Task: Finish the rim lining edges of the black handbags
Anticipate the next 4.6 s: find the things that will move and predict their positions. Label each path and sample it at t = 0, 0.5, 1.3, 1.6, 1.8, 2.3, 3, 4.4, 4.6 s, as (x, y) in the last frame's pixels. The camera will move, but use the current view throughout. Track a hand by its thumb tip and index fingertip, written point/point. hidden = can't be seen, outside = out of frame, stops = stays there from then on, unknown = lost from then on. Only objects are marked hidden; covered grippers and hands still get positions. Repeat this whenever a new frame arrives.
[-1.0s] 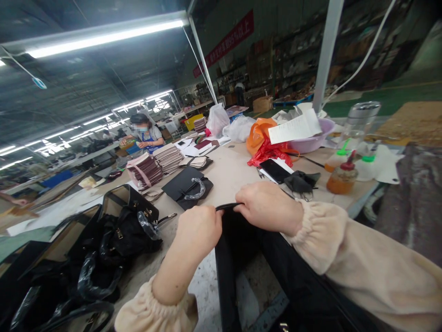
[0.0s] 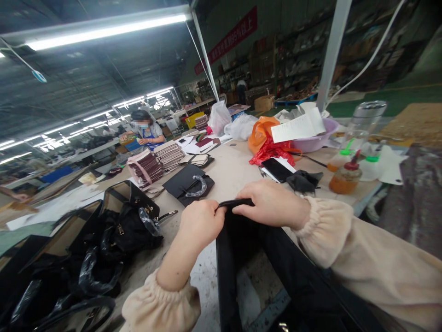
black handbag shell with open rim: (269, 269) (272, 271) (281, 286) (282, 287) (279, 288) (279, 283) (273, 282) (267, 287) (262, 284)
left hand: (223, 207)/(217, 219) (230, 203)/(233, 206) (230, 204)/(233, 206) (230, 205)/(233, 203) (228, 209)/(231, 202) (225, 201)/(227, 203) (231, 207)/(232, 207) (229, 207)/(227, 214) (226, 206)/(225, 213)
right hand: (237, 207)/(238, 206) (237, 202)/(241, 206) (237, 202)/(240, 205) (236, 201)/(241, 203) (237, 202)/(240, 203) (236, 201)/(237, 203) (296, 214)/(287, 216) (296, 244)/(286, 241) (295, 245)/(286, 243)

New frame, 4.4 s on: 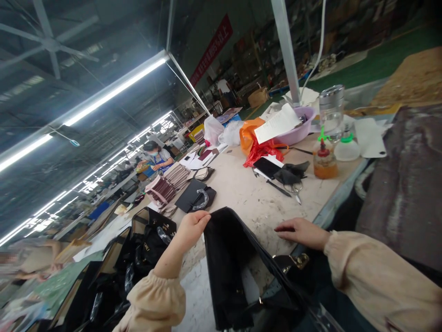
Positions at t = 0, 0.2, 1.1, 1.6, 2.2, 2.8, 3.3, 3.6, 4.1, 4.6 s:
black handbag shell with open rim: (245, 272) (242, 271) (241, 270) (240, 273) (245, 273) (244, 274) (249, 279) (241, 275) (240, 288) (232, 275)
left hand: (210, 216)/(213, 221) (209, 216)/(211, 220) (212, 221)/(209, 223) (219, 218)/(221, 217) (224, 216)/(216, 222) (227, 216)/(219, 221) (213, 221)/(213, 224) (213, 223)/(205, 228) (215, 232)/(219, 226) (207, 226)/(203, 235)
right hand: (277, 235)/(273, 234) (277, 236)/(273, 236) (280, 242)/(276, 240) (280, 244)/(276, 242) (282, 245)/(277, 242) stops

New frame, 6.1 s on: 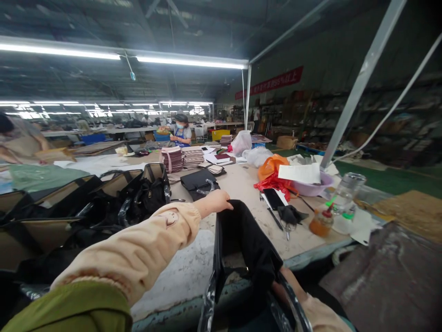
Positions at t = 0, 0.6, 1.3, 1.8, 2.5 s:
black handbag shell with open rim: (245, 251) (251, 257) (247, 250) stops
left hand: (233, 209)/(225, 208) (229, 211)/(232, 210) (224, 207)/(230, 210) (224, 204)/(224, 208) (231, 202)/(228, 209)

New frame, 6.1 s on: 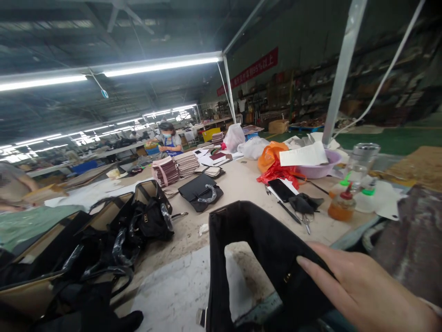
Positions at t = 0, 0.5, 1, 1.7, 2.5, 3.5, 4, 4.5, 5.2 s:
black handbag shell with open rim: hidden (255, 276) (257, 271) (257, 264) (258, 262) stops

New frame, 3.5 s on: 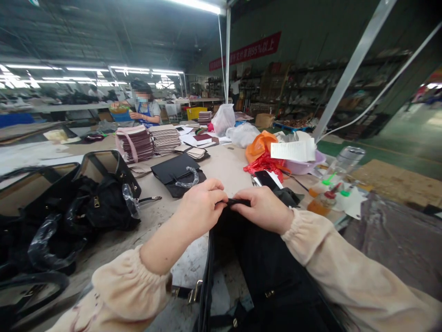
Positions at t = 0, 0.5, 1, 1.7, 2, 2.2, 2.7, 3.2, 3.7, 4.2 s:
right hand: (233, 206)/(231, 206) (237, 206)/(232, 203) (239, 205)/(235, 205) (238, 208)/(235, 197) (231, 206)/(232, 206) (231, 205)/(234, 208) (233, 206)/(236, 208) (233, 205)/(234, 209) (235, 203)/(234, 203) (233, 210)/(236, 208)

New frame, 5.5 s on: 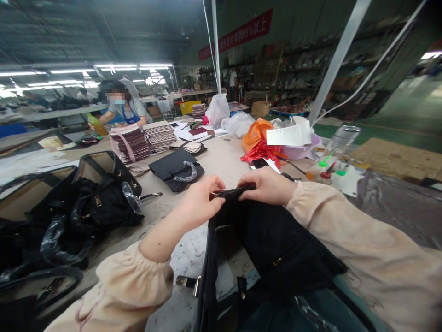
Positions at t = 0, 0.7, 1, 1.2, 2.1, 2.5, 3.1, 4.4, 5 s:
black handbag shell with open rim: (257, 256) (257, 258) (255, 271) (256, 271) (255, 260) (257, 259) (262, 259) (267, 260) (269, 258)
left hand: (222, 200)/(224, 193) (219, 197)/(223, 201) (215, 205)/(221, 205) (218, 207)/(227, 204) (220, 199)/(224, 211) (221, 205)/(221, 215) (229, 203)/(225, 215) (231, 198)/(228, 207) (233, 199)/(229, 208)
right hand: (240, 197)/(238, 192) (240, 267)/(236, 266) (229, 204)/(223, 216) (224, 198)/(221, 212) (228, 206)/(230, 213) (233, 198)/(226, 208) (231, 198)/(233, 208) (251, 204)/(242, 215) (244, 201)/(242, 211)

